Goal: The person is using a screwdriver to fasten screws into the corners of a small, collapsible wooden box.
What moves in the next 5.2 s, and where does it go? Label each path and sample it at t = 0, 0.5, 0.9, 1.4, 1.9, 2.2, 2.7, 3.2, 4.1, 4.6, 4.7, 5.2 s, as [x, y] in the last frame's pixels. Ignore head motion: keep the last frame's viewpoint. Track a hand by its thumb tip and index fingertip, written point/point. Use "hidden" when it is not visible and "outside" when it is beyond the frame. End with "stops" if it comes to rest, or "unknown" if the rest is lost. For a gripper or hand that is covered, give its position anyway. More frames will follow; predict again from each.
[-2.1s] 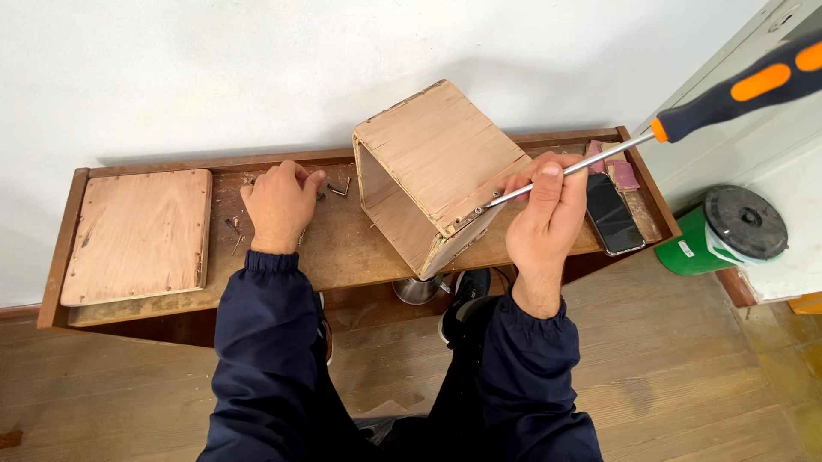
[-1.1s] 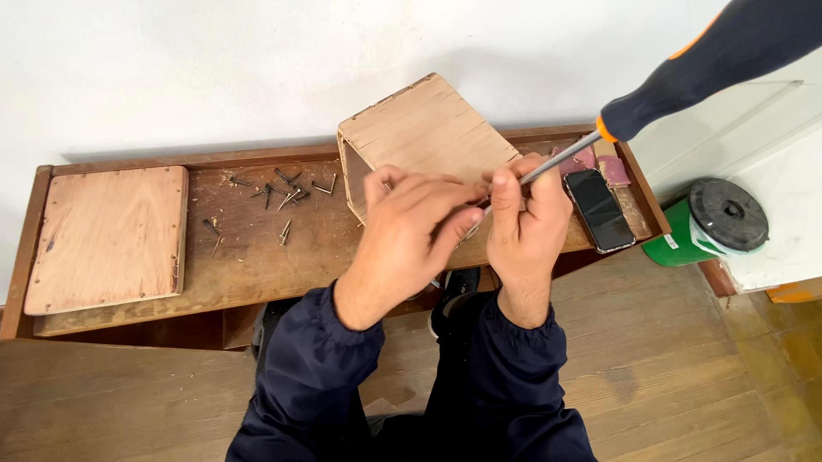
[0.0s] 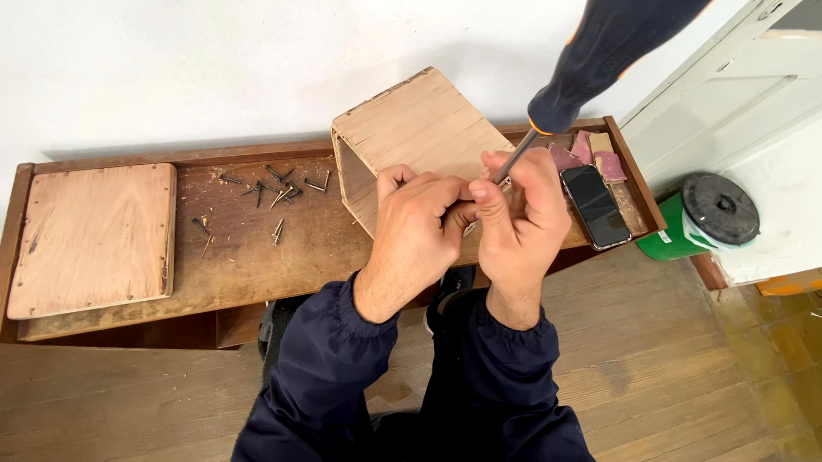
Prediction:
screwdriver with navy and orange handle: [539, 126] [563, 125] [559, 127] [558, 127] [564, 120] [558, 115] [552, 120] [559, 119] [536, 114] [552, 127] [564, 128] [562, 128]
left hand: [482, 208]/[472, 209] [487, 209]/[475, 205] [488, 211]/[477, 210] [492, 212]/[473, 214] [494, 213]/[473, 210] [497, 215]/[471, 211] [502, 215]/[470, 210] [500, 211]/[469, 206] [487, 216]/[464, 217] [492, 220]/[466, 210] stops
right hand: [477, 178]/[487, 156] [495, 172]/[519, 149] [497, 176]/[507, 156] [506, 177]/[502, 163] [513, 173]/[500, 163] [509, 176]/[495, 167] [515, 177]/[487, 173] [487, 176]/[497, 153] [503, 169]/[488, 158] [486, 173]/[496, 152] [501, 171]/[501, 159] [514, 176]/[496, 155]

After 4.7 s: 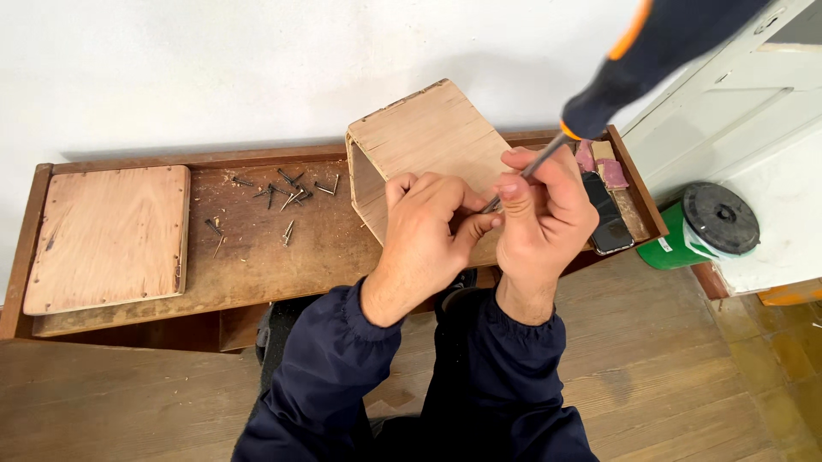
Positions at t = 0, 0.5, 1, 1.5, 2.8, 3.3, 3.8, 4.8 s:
screwdriver with navy and orange handle: [572, 131] [570, 130] [571, 116] [593, 127] [585, 111] [626, 114] [648, 135] [662, 118]
left hand: [501, 222]/[479, 210] [505, 221]/[478, 210] [496, 217]/[484, 210] [495, 217]/[486, 212] [494, 217]/[490, 210] [497, 216]/[489, 215] [503, 221]/[484, 214] [399, 162]/[396, 172]
right hand: [511, 171]/[511, 160] [524, 175]/[506, 156] [507, 163]/[510, 153] [514, 170]/[514, 155] [507, 169]/[507, 155] [527, 165]/[517, 154] [557, 187]/[514, 146] [610, 165]/[579, 123]

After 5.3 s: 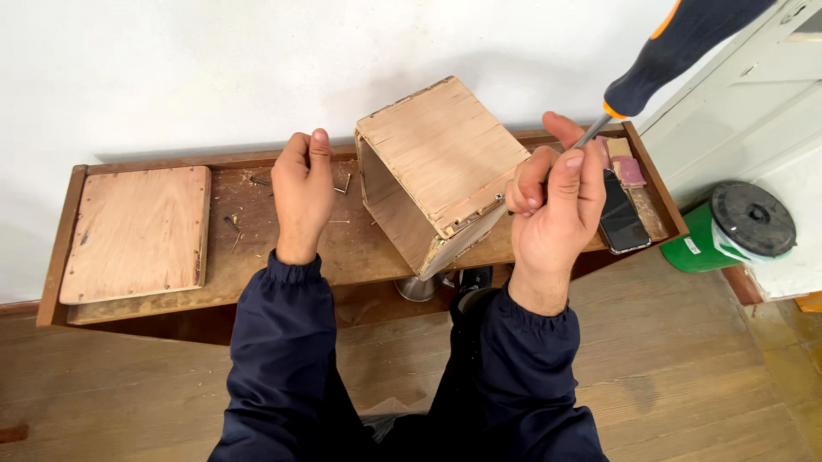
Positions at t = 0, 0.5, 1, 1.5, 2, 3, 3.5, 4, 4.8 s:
screwdriver with navy and orange handle: [615, 110] [664, 114] [663, 107] [617, 104] [591, 92] [571, 115] [717, 120] [668, 93] [653, 95]
left hand: [317, 133]/[329, 158] [395, 173]/[391, 178] [466, 202]/[454, 205] [471, 203]/[456, 206] [472, 196]/[461, 203] [538, 201]/[508, 166] [505, 214]/[491, 190] [493, 195]/[482, 189] [498, 171]/[474, 194]
right hand: [578, 154]/[555, 117] [608, 154]/[595, 120] [602, 145]/[581, 132] [567, 142]/[546, 132] [559, 145]/[564, 97] [551, 150]/[535, 119] [649, 147]/[624, 118] [619, 126]/[598, 107] [592, 128]/[587, 107]

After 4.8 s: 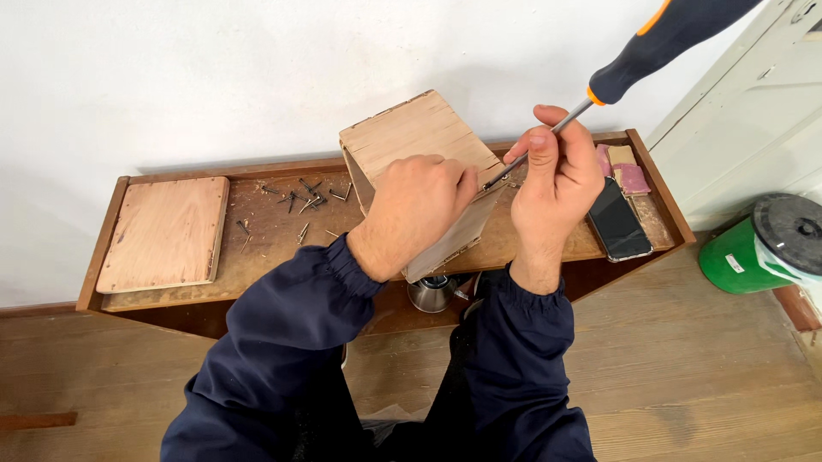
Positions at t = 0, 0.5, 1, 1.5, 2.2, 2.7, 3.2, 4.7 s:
screwdriver with navy and orange handle: [596, 96] [583, 82] [573, 93] [576, 86] [584, 85] [582, 87] [571, 76] [551, 83]
left hand: [467, 174]/[448, 197] [485, 192]/[464, 189] [326, 143]/[333, 145] [314, 171]/[310, 168] [509, 192]/[508, 180] [514, 196]/[499, 172] [510, 194]/[496, 177] [505, 191]/[494, 172]
right hand: [542, 130]/[538, 111] [515, 132]/[536, 100] [517, 135]/[534, 97] [517, 135]/[530, 97] [521, 134]/[539, 99] [530, 136]/[539, 98] [514, 136]/[530, 103] [508, 137]/[509, 110]

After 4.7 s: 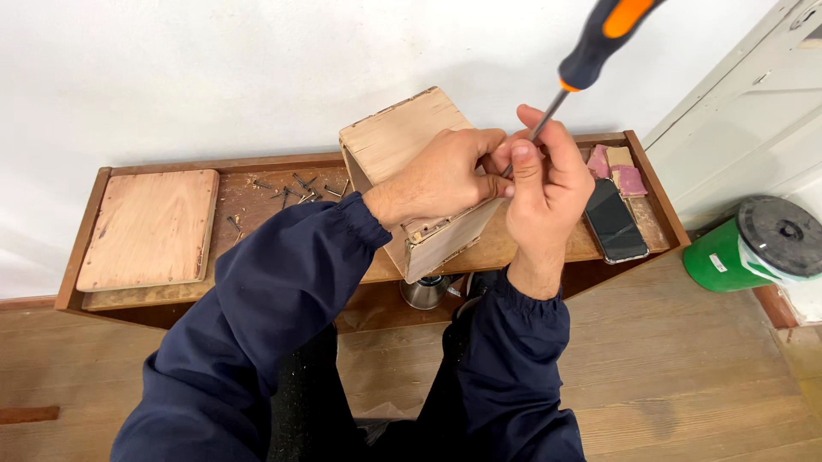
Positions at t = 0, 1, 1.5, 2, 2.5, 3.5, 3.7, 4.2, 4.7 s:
screwdriver with navy and orange handle: [569, 85] [585, 91] [596, 82] [587, 76] [560, 79] [573, 63] [588, 59] [582, 49] [652, 70]
left hand: [514, 193]/[502, 173] [513, 186]/[506, 176] [522, 186]/[518, 183] [527, 185]/[525, 179] [522, 188]/[515, 181] [525, 184]/[520, 178] [521, 196]/[505, 175] [525, 191]/[510, 167] [523, 192]/[522, 184]
right hand: [521, 139]/[523, 111] [527, 137]/[533, 108] [539, 131]/[549, 111] [528, 133]/[542, 110] [516, 134]/[529, 113] [524, 134]/[533, 112] [524, 134]/[533, 110] [519, 136]/[525, 110] [548, 132]/[544, 110]

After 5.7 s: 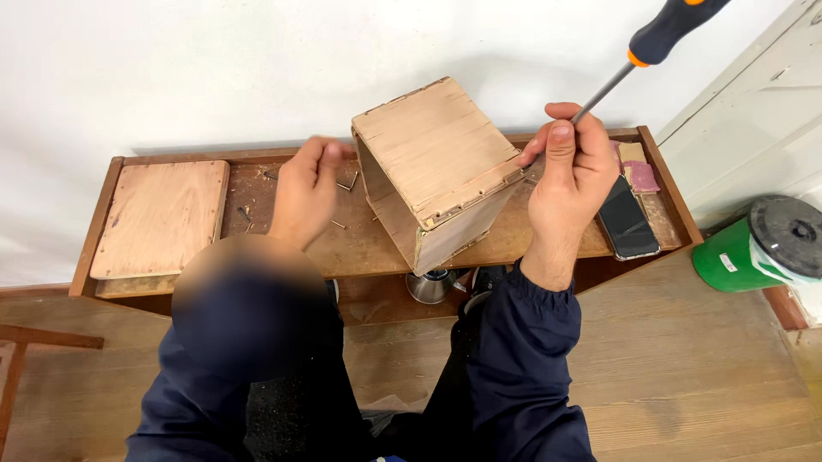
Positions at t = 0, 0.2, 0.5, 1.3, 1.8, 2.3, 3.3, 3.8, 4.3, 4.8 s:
screwdriver with navy and orange handle: [638, 58] [631, 51] [638, 50] [630, 66] [642, 63] [652, 63] [554, 62] [613, 53] [661, 62] [630, 70]
left hand: [334, 145]/[352, 149] [317, 174]/[326, 182] [319, 156]/[325, 151] [508, 164]/[501, 155] [542, 162]/[547, 154] [549, 165]/[555, 156] [546, 168]/[533, 154] [540, 158]/[542, 157] [546, 158]/[554, 155] [555, 165]/[552, 155]
right hand: [567, 120]/[550, 107] [561, 119]/[548, 104] [563, 121]/[554, 106] [555, 124]/[540, 119] [561, 118]/[542, 110] [564, 118]/[548, 114] [535, 115]/[540, 102] [566, 115]/[567, 108] [576, 119]/[580, 92] [563, 117]/[562, 89]

